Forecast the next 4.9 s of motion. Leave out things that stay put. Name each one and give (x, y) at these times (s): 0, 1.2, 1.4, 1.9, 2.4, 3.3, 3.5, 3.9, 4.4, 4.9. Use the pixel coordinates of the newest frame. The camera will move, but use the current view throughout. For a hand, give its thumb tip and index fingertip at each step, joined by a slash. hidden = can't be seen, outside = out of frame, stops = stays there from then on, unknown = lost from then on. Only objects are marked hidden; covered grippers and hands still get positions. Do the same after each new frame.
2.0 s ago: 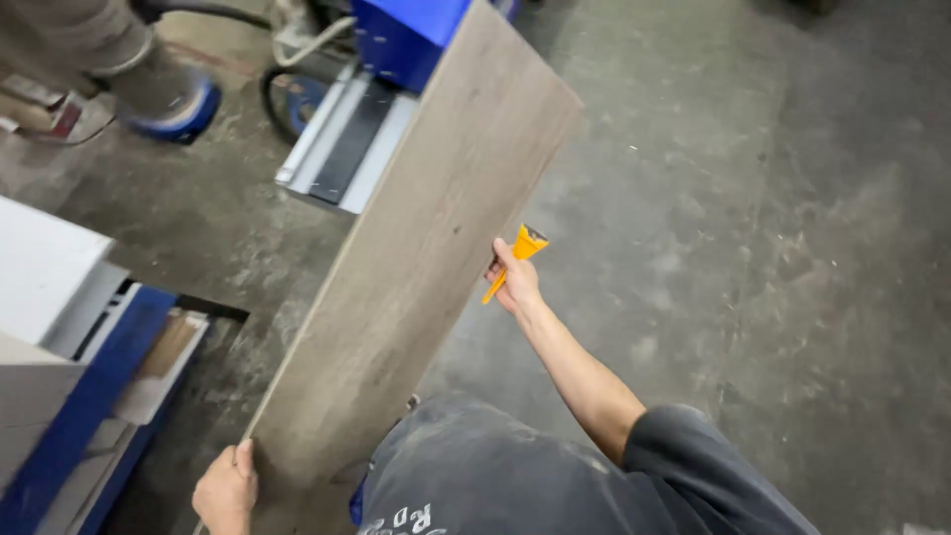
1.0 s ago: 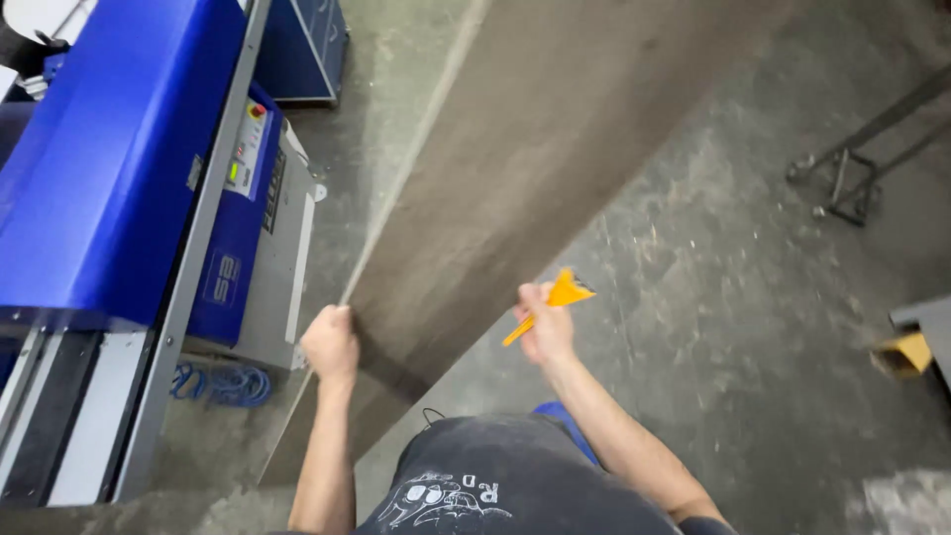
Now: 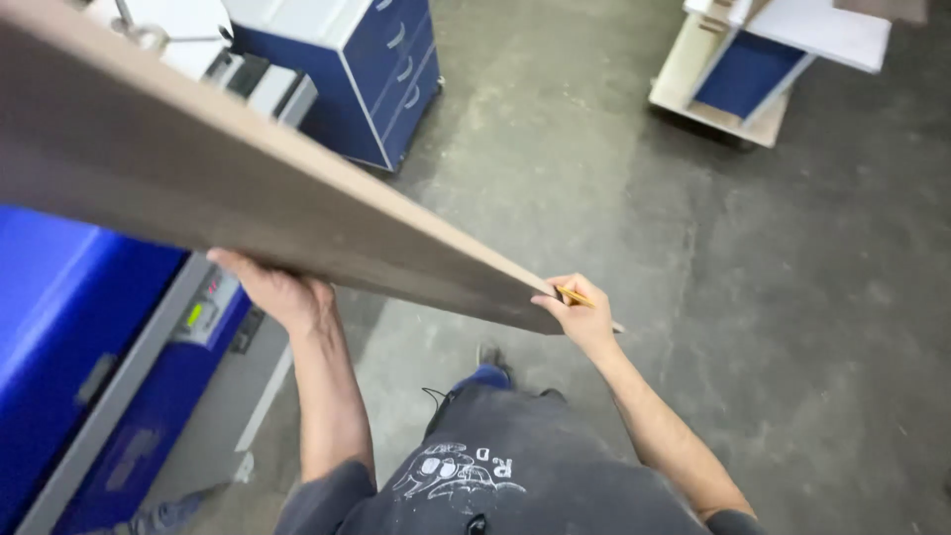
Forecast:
long wood-grain board: (357, 238) outside outside outside outside outside stops
yellow scraper: (574, 297) outside outside outside outside outside (421, 9) (397, 84) (395, 117) (331, 136)
left hand: (197, 240)/(240, 220) outside/(359, 37) outside/(367, 6) outside (394, 7)/(405, 21) outside (424, 17)/(429, 29) (398, 144)/(405, 152) (387, 161)/(397, 152) (385, 158)/(397, 152)
right hand: (535, 298)/(565, 306) outside outside outside outside outside outside/(416, 5) (401, 78)/(387, 88) (400, 118)/(385, 118) (333, 139)/(325, 131)

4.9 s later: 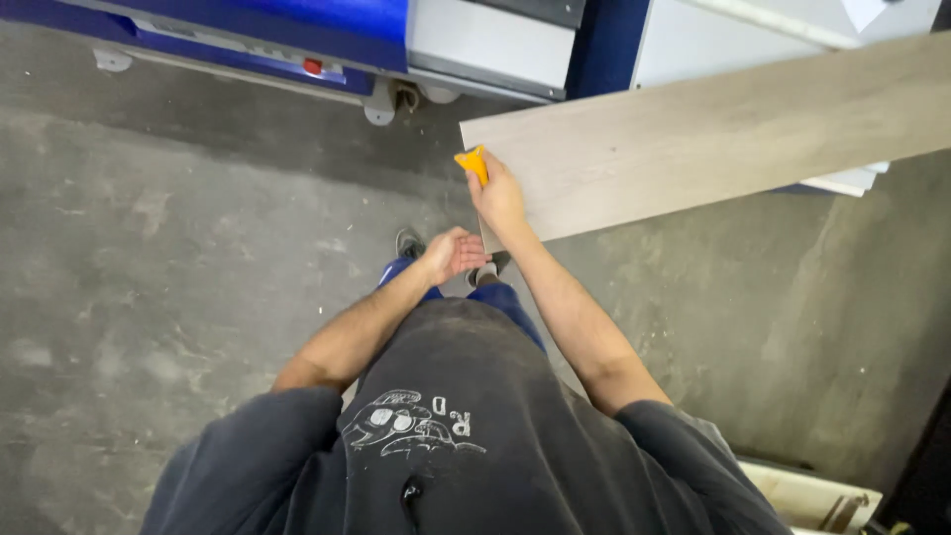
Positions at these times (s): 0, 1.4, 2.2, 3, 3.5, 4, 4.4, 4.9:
long wood-grain board: (840, 111) (878, 111) (832, 112) (900, 118) (925, 327) outside outside (827, 181)
yellow scraper: (474, 163) outside stops
left hand: (469, 231)/(483, 241) (525, 243)/(522, 251) (655, 183)/(639, 186) (750, 154)/(711, 161) (774, 357)/(762, 298) outside outside/(904, 307) (896, 113)/(818, 120)
right hand: (466, 172)/(481, 151) (795, 50)/(794, 48) (927, 144)/(937, 113) outside outside (946, 313)/outside outside (876, 188)/(850, 188)

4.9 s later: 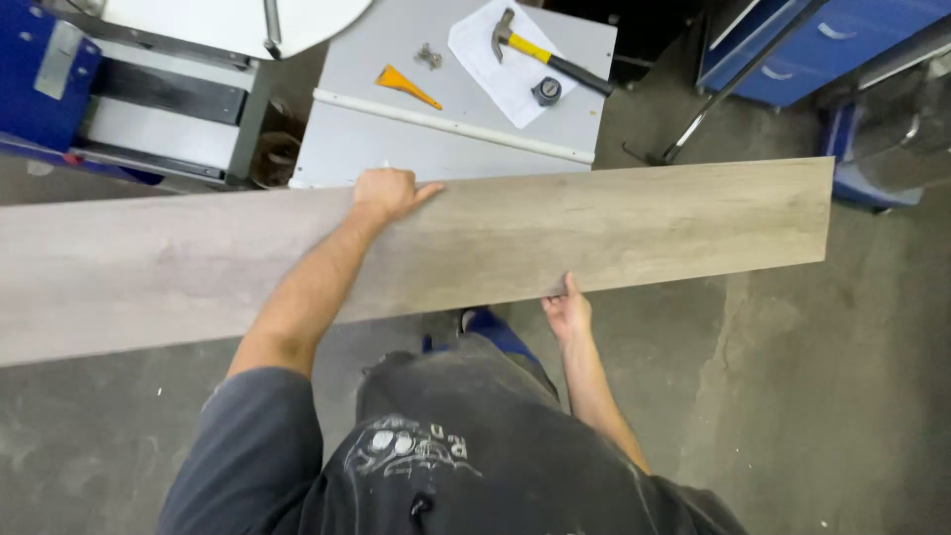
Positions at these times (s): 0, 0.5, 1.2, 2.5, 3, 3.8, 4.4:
long wood-grain board: (416, 250) (443, 224) (435, 222) (470, 200) stops
yellow scraper: (406, 86) (406, 86) (406, 86) (805, 237) (810, 185) (855, 137) (792, 254)
left hand: (442, 186)/(404, 195) (429, 142)/(398, 159) (425, 132)/(401, 152) (551, 190)/(497, 161) (559, 185)/(506, 157) (543, 192)/(493, 171) (771, 242)/(753, 249)
right hand: (566, 272)/(559, 275) (544, 252)/(541, 264) (446, 138)/(453, 144) (799, 238)/(808, 236) (805, 189)/(807, 180) (842, 145)/(856, 127) (789, 265)/(790, 241)

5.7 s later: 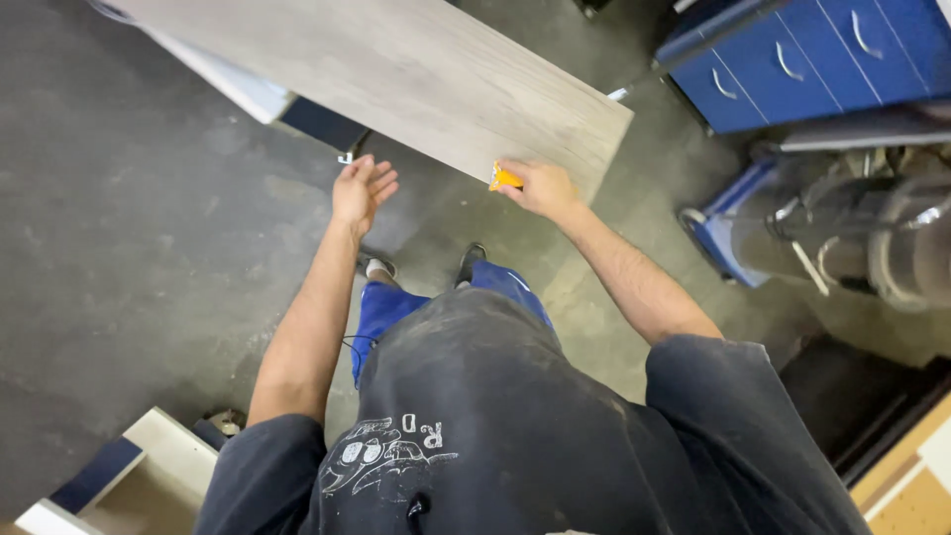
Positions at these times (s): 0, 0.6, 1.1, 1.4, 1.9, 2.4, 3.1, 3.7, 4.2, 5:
yellow scraper: (507, 178) (303, 72) outside outside outside outside outside outside outside outside
left hand: (370, 159)/(371, 157) (159, 222)/(172, 223) outside outside outside outside outside outside outside outside
right hand: (498, 190)/(496, 163) (307, 89)/(303, 59) outside outside outside outside outside outside outside outside

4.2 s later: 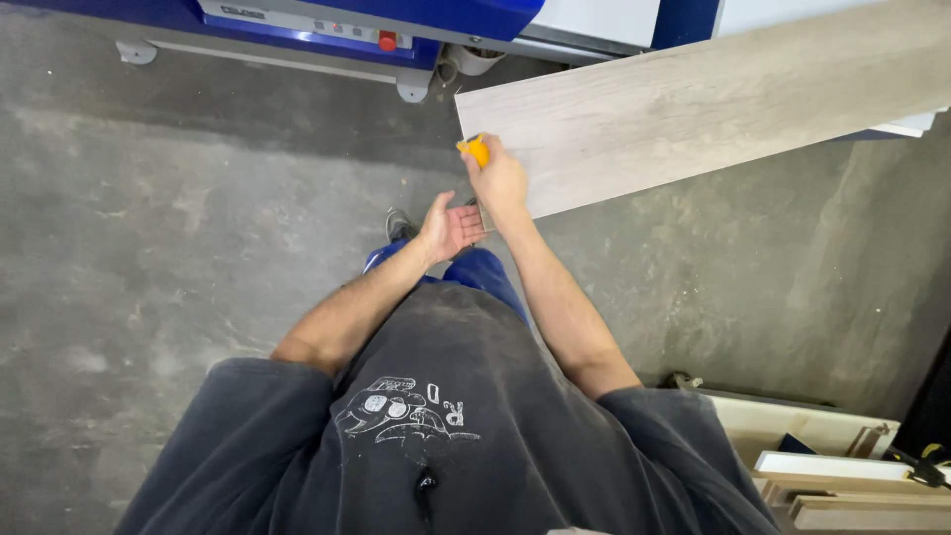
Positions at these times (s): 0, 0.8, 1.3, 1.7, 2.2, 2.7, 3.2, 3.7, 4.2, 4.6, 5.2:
yellow scraper: (477, 152) (470, 124) (470, 138) (528, 187) (633, 243) (782, 228) (920, 72) outside stops
blue-fronted drawer with white dividers: (759, 134) (759, 134) (759, 134) (759, 134) (759, 134) (759, 134) (768, 139) (778, 144) (787, 149) (747, 179) (757, 177)
teal edge-band cutter: hidden hidden hidden hidden hidden hidden hidden hidden hidden (824, 170) (880, 204)
left hand: (450, 189)/(481, 209) (461, 195)/(490, 212) (468, 197)/(488, 211) (470, 120)/(459, 115) (478, 230)/(471, 226) (736, 213)/(722, 203) (814, 159)/(786, 188) (784, 150)/(784, 156) (753, 153)/(751, 156) (735, 221)/(723, 218) (742, 221)/(733, 222)
right hand: (463, 155)/(482, 139) (460, 128)/(479, 115) (456, 142)/(480, 127) (521, 191)/(539, 176) (622, 247)/(638, 235) (759, 235)/(788, 209) (908, 84)/(923, 67) outside (897, 175)/(890, 174) (849, 191)/(845, 182) (903, 197)/(909, 178)

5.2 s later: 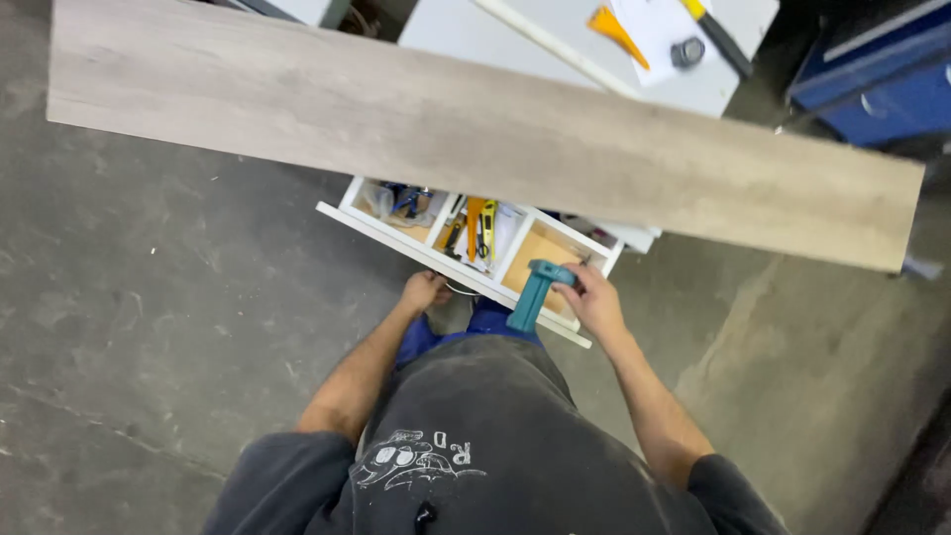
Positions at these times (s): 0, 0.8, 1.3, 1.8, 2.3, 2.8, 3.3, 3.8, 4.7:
teal edge-band cutter: (536, 290) (124, 180) (24, 14) (94, 13) (105, 8) (95, 6) outside outside (48, 65)
left hand: (446, 278)/(445, 280) (132, 194)/(123, 198) outside/(38, 19) outside/(117, 31) (83, 2)/(112, 24) outside/(104, 18) outside/(102, 24) outside/(92, 13) (73, 78)/(68, 78)
right hand: (554, 288)/(561, 266) (153, 138)/(156, 121) outside (73, 5)/outside (73, 6)/outside outside outside outside (66, 9)/outside

